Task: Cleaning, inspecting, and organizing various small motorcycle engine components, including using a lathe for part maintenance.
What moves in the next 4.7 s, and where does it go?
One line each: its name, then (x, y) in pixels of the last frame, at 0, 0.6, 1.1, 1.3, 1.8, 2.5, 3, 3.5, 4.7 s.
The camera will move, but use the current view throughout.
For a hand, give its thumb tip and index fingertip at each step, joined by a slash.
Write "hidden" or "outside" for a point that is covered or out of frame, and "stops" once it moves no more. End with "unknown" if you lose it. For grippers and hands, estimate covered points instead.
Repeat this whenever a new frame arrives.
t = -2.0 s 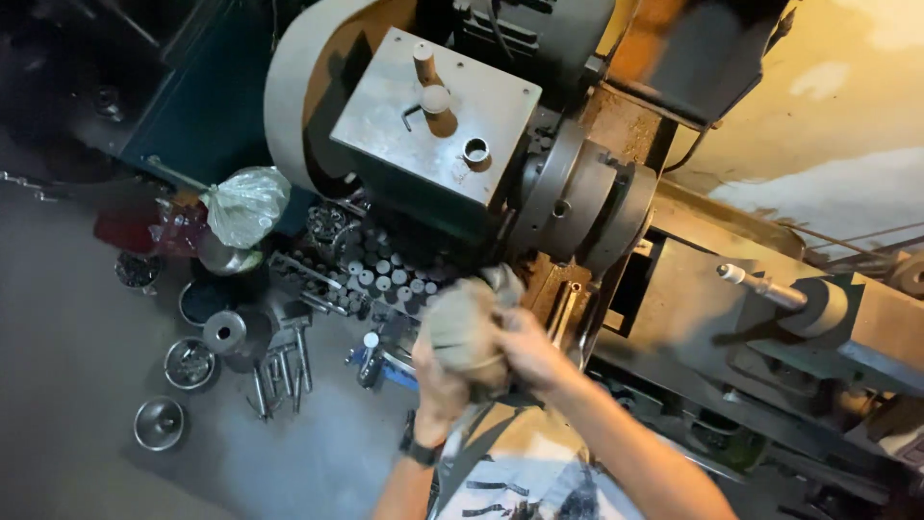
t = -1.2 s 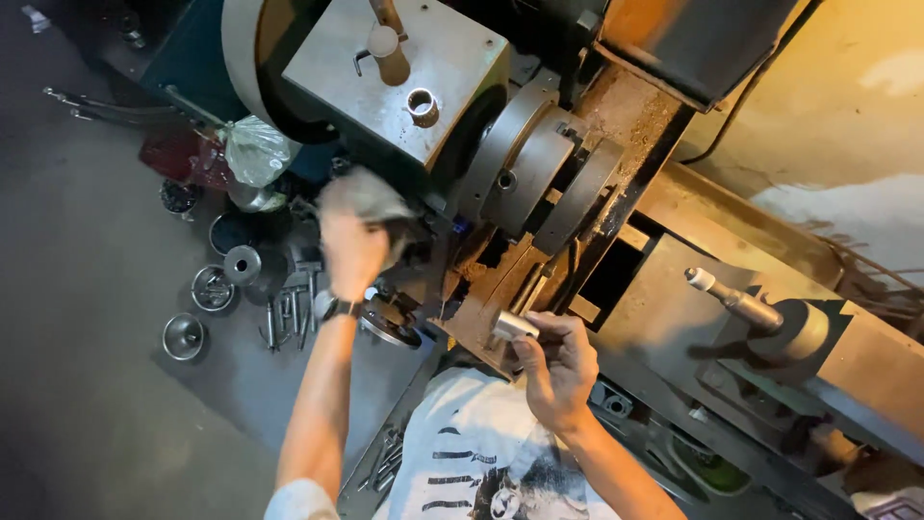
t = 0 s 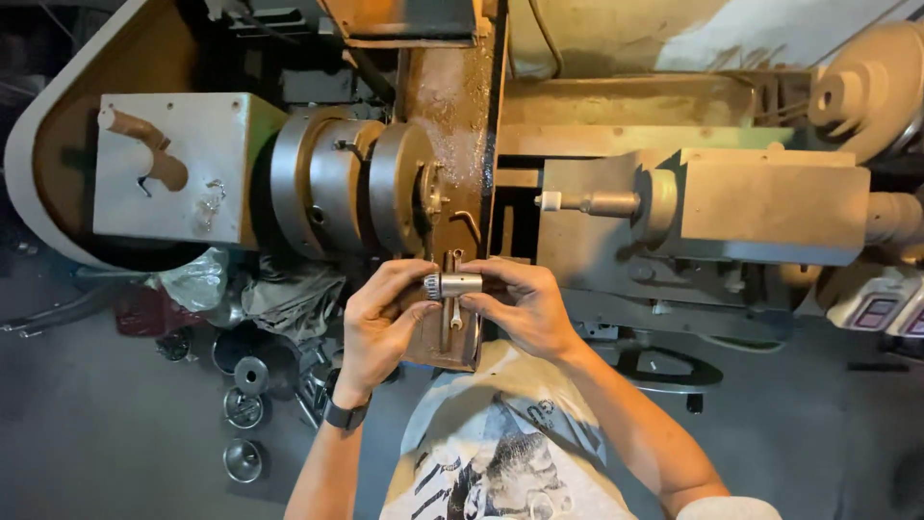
steel cylindrical pin: (459, 285) (462, 216) (440, 196) (440, 196) (436, 198) (438, 208) (440, 209) (437, 207) hidden
needle roller bearing cage: (433, 286) (449, 214) (430, 196) (429, 196) hidden hidden hidden hidden hidden
left hand: (433, 305)/(430, 268) (298, 164)/(289, 130) (303, 154)/(290, 125) (302, 156)/(291, 125) (306, 157)/(294, 126) (306, 163)/(295, 129) (307, 173)/(294, 141) (307, 172)/(294, 140) (309, 156)/(297, 121)
right hand: (470, 301)/(461, 271) (459, 231)/(458, 210) (439, 212)/(444, 185) (439, 211)/(443, 184) (437, 210)/(442, 182) (461, 118)/(405, 144) (455, 125)/(404, 152) (457, 123)/(406, 155) (467, 367)/(493, 326)

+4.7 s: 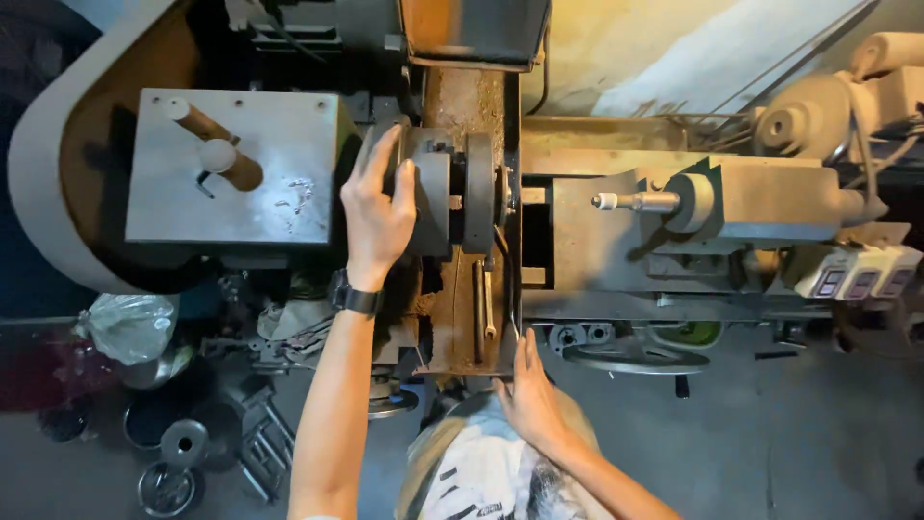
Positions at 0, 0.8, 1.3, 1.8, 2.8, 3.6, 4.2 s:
steel cylindrical pin: hidden hidden hidden hidden (331, 214) (276, 202) (276, 202)
needle roller bearing cage: hidden hidden hidden hidden (313, 219) (264, 197) (264, 197)
round lathe chuck with fixture: (445, 192) (433, 190) (424, 176) (425, 177) (441, 198) (463, 187) (444, 183)
small combination wrench: (488, 300) (488, 300) (488, 300) (488, 300) (488, 300) (507, 240) (505, 234)
left hand: (405, 162)/(395, 128) (406, 220)/(394, 185) (519, 187)/(524, 173) (517, 195)/(523, 181) (346, 204)/(331, 184) (388, 191)/(372, 160) (405, 141)/(371, 119)
right hand: (502, 379)/(527, 334) (512, 357)/(497, 361) (482, 319)/(466, 307) (460, 314)/(447, 303) (510, 289)/(511, 287) (513, 259)/(516, 244) (495, 254)/(496, 249)

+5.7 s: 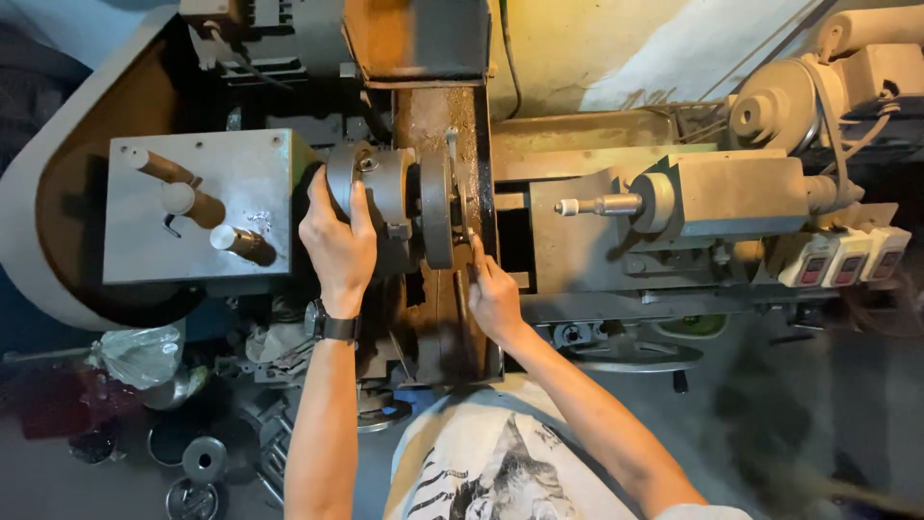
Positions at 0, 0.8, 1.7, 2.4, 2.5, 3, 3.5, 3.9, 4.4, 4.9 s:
steel cylindrical pin: (235, 241) (235, 241) (235, 241) (235, 241) (235, 241) (235, 241) (292, 223) (449, 297) (433, 305) (419, 322)
needle roller bearing cage: (224, 237) (224, 237) (224, 237) (224, 237) (224, 237) (303, 265) (375, 291) (428, 310) (410, 314) (399, 331)
steel bearing outer ring: hidden (456, 187) (455, 191) (452, 194) (469, 230) (330, 356) (306, 392) (328, 341) (382, 318) (389, 331)
round lathe chuck with fixture: (396, 202) (378, 216) (387, 222) stops
small combination wrench: (471, 243) (477, 245) (481, 320) stops
left hand: (356, 186)/(328, 166) (470, 201)/(454, 170) (466, 200)/(454, 187) (465, 206)/(457, 187) (477, 242)/(480, 218) (357, 362)/(363, 345) (293, 413)/(314, 374) (323, 362)/(325, 325) (372, 342)/(365, 293) (386, 351)/(375, 309)
right hand: (476, 281)/(475, 237) (479, 270)/(474, 243) (479, 221)/(474, 221) (484, 217)/(486, 205) (504, 212)/(501, 205) (293, 321)/(247, 266) (297, 233)/(268, 219) (449, 309)/(437, 282) (433, 322)/(429, 292) (426, 340)/(419, 306)

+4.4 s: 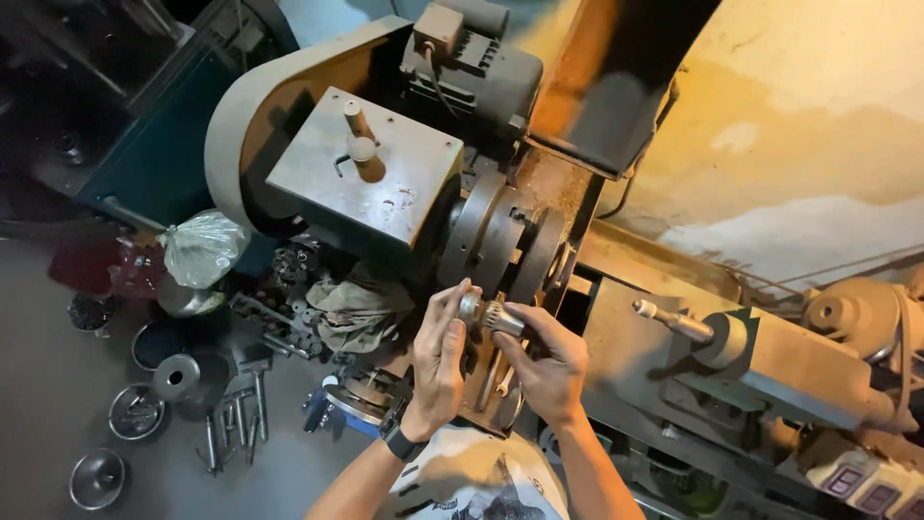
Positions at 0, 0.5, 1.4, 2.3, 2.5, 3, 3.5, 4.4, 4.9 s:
steel cylindrical pin: (507, 321) (488, 328) (581, 370) (548, 368) (562, 370) (570, 382) (565, 377) (538, 364) (543, 373)
steel bearing outer ring: (471, 306) (466, 321) (564, 358) (536, 361) (551, 361) (566, 369) (556, 363) (534, 378) (511, 374)
left hand: (455, 321)/(467, 281) (456, 336)/(463, 298) (550, 371)/(561, 345) (530, 378)/(532, 356) (538, 377)/(540, 352) (538, 401)/(552, 372) (540, 382)/(545, 362) (528, 389)/(537, 390) (507, 370)/(511, 405)
right hand: (500, 335)/(510, 308) (486, 347)/(497, 315) (610, 344)/(571, 344) (584, 342)/(546, 349) (604, 350)/(561, 349) (629, 373)/(584, 377) (597, 342)/(573, 351) (598, 356)/(562, 342) (541, 387)/(525, 364)

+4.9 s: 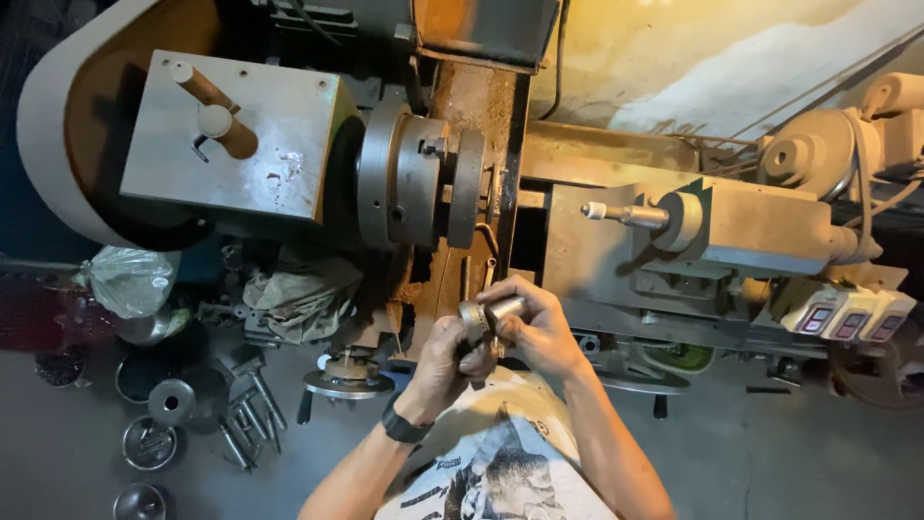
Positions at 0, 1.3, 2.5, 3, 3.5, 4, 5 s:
steel cylindrical pin: (504, 309) (559, 310) (517, 305) (494, 309) (494, 309) (495, 300) (544, 287)
needle roller bearing cage: hidden (479, 313) (504, 301) (482, 305) (482, 307) (482, 296) (531, 284)
steel bearing outer ring: (474, 319) (454, 311) (461, 292) (470, 300) (472, 304) (477, 295) (450, 299)
left hand: (468, 316)/(482, 349) (480, 330)/(482, 306) (449, 299)/(460, 266) (461, 311)/(467, 272) (462, 310)/(469, 276) (474, 302)/(476, 269) (451, 302)/(468, 284)
right hand: (503, 327)/(485, 305) (565, 320)/(551, 298) (515, 320)/(516, 294) (487, 323)/(497, 294) (488, 323)/(495, 297) (492, 313)/(490, 287) (538, 302)/(541, 267)

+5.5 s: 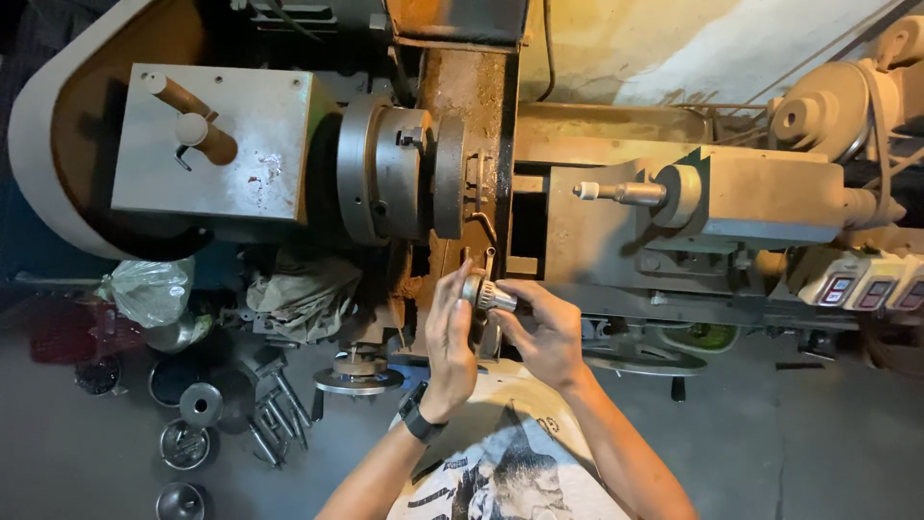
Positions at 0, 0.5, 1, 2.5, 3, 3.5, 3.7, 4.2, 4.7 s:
steel cylindrical pin: (500, 298) (494, 303) (490, 300) (507, 298) (491, 305) (496, 294) (526, 277) (526, 307) (527, 312)
steel bearing outer ring: (472, 287) (471, 296) (472, 294) (451, 290) (467, 298) (473, 288) (506, 266) (511, 296) (517, 305)
left hand: (458, 302)/(468, 261) (458, 311)/(467, 269) (461, 312)/(465, 275) (431, 300)/(451, 266) (451, 315)/(460, 273) (466, 301)/(468, 266) (492, 298)/(480, 263) (501, 312)/(501, 285) (516, 321)/(502, 296)
right hand: (494, 313)/(502, 285) (487, 316)/(495, 289) (484, 314)/(488, 290) (499, 316)/(501, 279) (484, 320)/(491, 291) (492, 305)/(493, 284) (533, 291)/(527, 272) (547, 271)/(516, 281) (552, 279)/(526, 290)

